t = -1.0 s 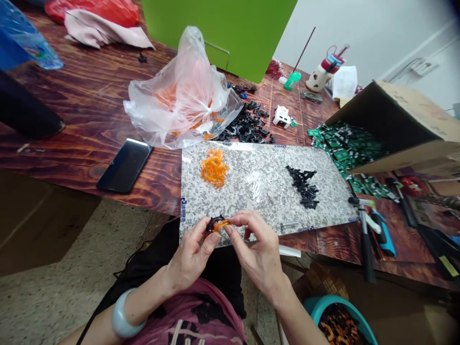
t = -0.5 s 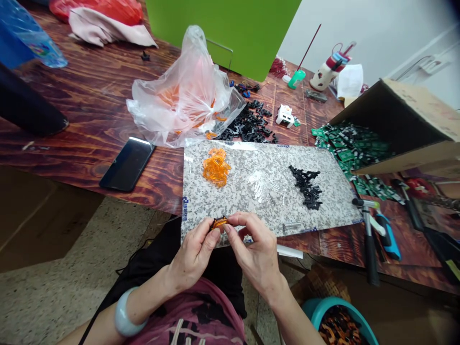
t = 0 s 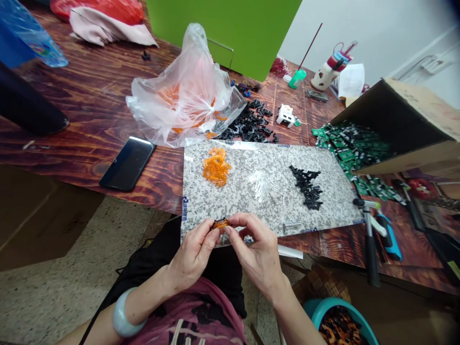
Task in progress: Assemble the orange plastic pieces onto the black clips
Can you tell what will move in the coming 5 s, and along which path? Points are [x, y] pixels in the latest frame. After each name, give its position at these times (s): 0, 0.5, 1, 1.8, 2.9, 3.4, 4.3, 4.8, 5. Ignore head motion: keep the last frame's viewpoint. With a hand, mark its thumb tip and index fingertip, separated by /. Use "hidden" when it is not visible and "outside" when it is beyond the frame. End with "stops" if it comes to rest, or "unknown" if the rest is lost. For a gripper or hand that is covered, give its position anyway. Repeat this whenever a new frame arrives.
black plastic clip: [219, 221] [223, 227] [224, 229] [228, 237] hidden hidden hidden hidden hidden
orange plastic piece: [221, 225] [224, 231] [224, 233] [227, 241] hidden hidden hidden hidden hidden
black plastic clip: hidden hidden hidden hidden hidden hidden [296, 184] [232, 220] [221, 218]
left hand: [217, 232]/[220, 240] [218, 235]/[222, 244] [219, 237]/[223, 248] [223, 244]/[227, 252] [223, 240]/[231, 228] [225, 240]/[234, 230] [224, 230]/[233, 223] [224, 218]/[229, 220] [216, 213]/[220, 218]
right hand: [230, 230]/[229, 223] [230, 232]/[226, 228] [232, 233]/[228, 233] [231, 241]/[228, 239] [356, 227]/[353, 222] [306, 162]/[307, 159] [313, 180]/[299, 179] [265, 201]/[259, 199] [289, 191]/[287, 195]

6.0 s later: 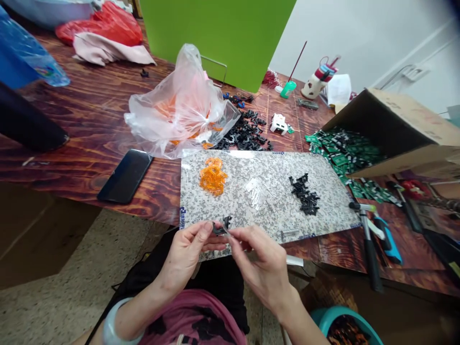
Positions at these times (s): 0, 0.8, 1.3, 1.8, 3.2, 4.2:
black plastic clip: [222, 225] [221, 227] [221, 228] [216, 237] [219, 236] [214, 223]
small metal spring: [226, 231] [218, 238] [217, 234] [220, 241] [220, 238] [212, 231]
left hand: [216, 223]/[222, 227] [219, 231]/[224, 229] [215, 232]/[220, 241] [214, 242]/[210, 261] [217, 236]/[223, 238] [211, 226]/[219, 230]
right hand: [236, 240]/[229, 236] [224, 244]/[218, 244] [223, 241]/[225, 246] [224, 244]/[231, 246] [222, 248]/[226, 235] [218, 240]/[213, 239]

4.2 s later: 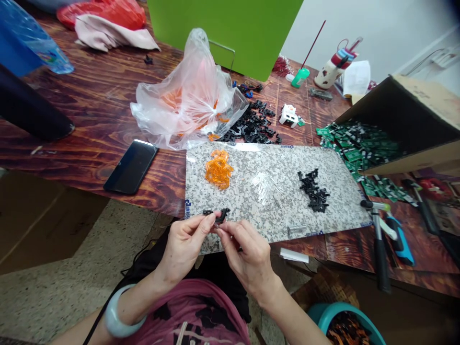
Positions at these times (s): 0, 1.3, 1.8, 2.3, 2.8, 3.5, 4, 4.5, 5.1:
black plastic clip: [219, 217] [220, 232] [223, 232] [220, 226] [222, 218] [223, 231] [217, 219] [214, 213] [215, 217]
small metal spring: [217, 224] [225, 235] hidden hidden hidden hidden hidden hidden hidden
orange plastic piece: hidden hidden hidden hidden hidden hidden hidden [244, 161] [226, 218]
left hand: [216, 219]/[224, 223] [219, 236]/[216, 255] [219, 229]/[222, 242] [218, 223]/[220, 234] [217, 219]/[224, 225] [219, 236]/[221, 253] [208, 219]/[211, 236] [208, 216]/[215, 229] [211, 220]/[216, 235]
right hand: [224, 234]/[218, 232] [227, 240]/[231, 234] [228, 247]/[235, 226] [228, 232]/[226, 231] [233, 222]/[230, 223] [227, 233]/[227, 244] [237, 169]/[233, 167] [244, 169]/[242, 170] [230, 213]/[227, 211]

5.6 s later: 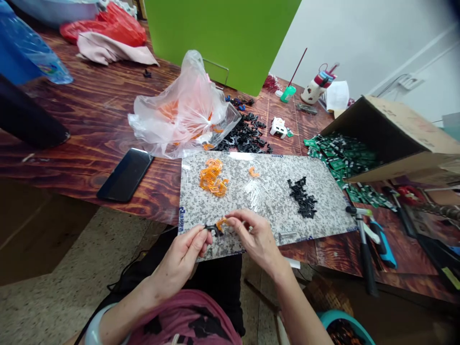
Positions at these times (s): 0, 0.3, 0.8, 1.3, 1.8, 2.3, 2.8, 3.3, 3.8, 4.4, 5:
black plastic clip: [212, 228] [210, 223] [208, 227] [209, 226] [209, 226] [209, 229] [209, 234] [209, 238] [213, 239] [239, 252] hidden
orange plastic piece: [221, 223] [222, 225] [215, 227] [212, 229] [211, 229] [211, 233] [210, 239] [209, 243] [213, 244] [239, 256] hidden
left hand: [207, 234]/[210, 248] [202, 229]/[209, 241] [208, 237]/[213, 241] [209, 238]/[211, 247] [207, 237]/[209, 249] [204, 240]/[211, 247] [205, 245]/[212, 250] [203, 246]/[209, 257] [206, 247]/[211, 256] [217, 254]/[226, 239] [205, 242]/[215, 236]
right hand: [229, 222]/[224, 223] [229, 222]/[228, 223] [224, 231]/[222, 228] [223, 232]/[219, 229] [223, 232]/[218, 229] [219, 234]/[216, 223] [216, 239]/[210, 234] [214, 244]/[210, 239] [217, 247]/[212, 240] [247, 261]/[244, 254] outside

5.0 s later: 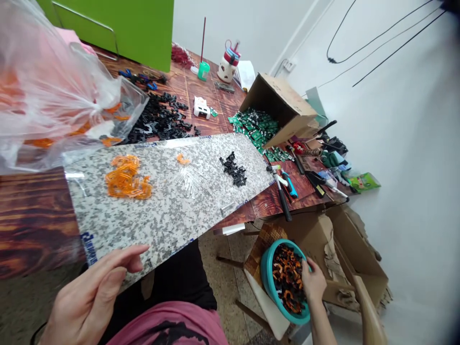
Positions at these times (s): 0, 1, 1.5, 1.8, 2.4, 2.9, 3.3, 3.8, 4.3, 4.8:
black plastic clip: hidden [234, 185] [147, 250] [146, 247] [137, 245] [141, 244] [141, 246] [140, 247] [140, 249] [136, 248]
small metal spring: hidden hidden hidden hidden [204, 181] [140, 257] [140, 259] [139, 260] [138, 261] [135, 266]
left hand: [124, 267]/[144, 251] [132, 267]/[153, 256] [149, 258]/[161, 243] [140, 255]/[152, 242] [131, 252]/[146, 240] [130, 254]/[151, 262] [130, 255]/[151, 262] [132, 255]/[150, 266] [130, 256]/[150, 265] [126, 256]/[149, 252]
right hand: [302, 253]/[300, 255] [234, 178]/[234, 176] [156, 244]/[158, 236] [204, 177]/[200, 179] [205, 182]/[205, 187] [153, 258]/[149, 265] [150, 262]/[148, 268] [149, 263]/[147, 269] [148, 264]/[147, 272] [142, 270]/[143, 271]

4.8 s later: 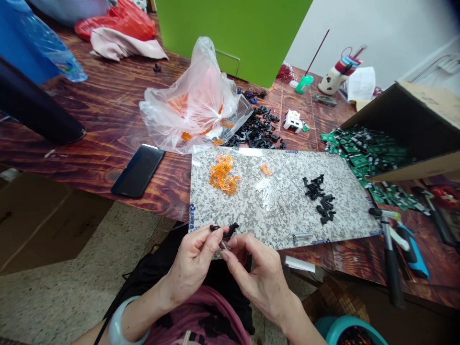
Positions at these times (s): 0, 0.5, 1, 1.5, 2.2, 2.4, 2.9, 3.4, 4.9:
orange plastic piece: [266, 170] [266, 170] [266, 170] [266, 170] [266, 170] [266, 170] [266, 170] [266, 170] [254, 181]
black plastic clip: [226, 231] [224, 235] [223, 244] [222, 234] [221, 234] [223, 228] [216, 223] [221, 226] [220, 208]
left hand: [220, 233]/[233, 239] [219, 238]/[226, 249] [223, 249]/[219, 271] [221, 230]/[227, 242] [218, 227]/[223, 243] [213, 222]/[220, 237] [214, 230]/[220, 241] [218, 234]/[218, 248] [217, 208]/[219, 220]
right hand: [229, 252]/[229, 253] [230, 243]/[234, 245] [231, 249]/[239, 250] [234, 247]/[246, 236] [229, 239]/[226, 234] [227, 238]/[227, 233] [230, 226]/[227, 219] [227, 231]/[224, 233] [260, 176]/[252, 185]

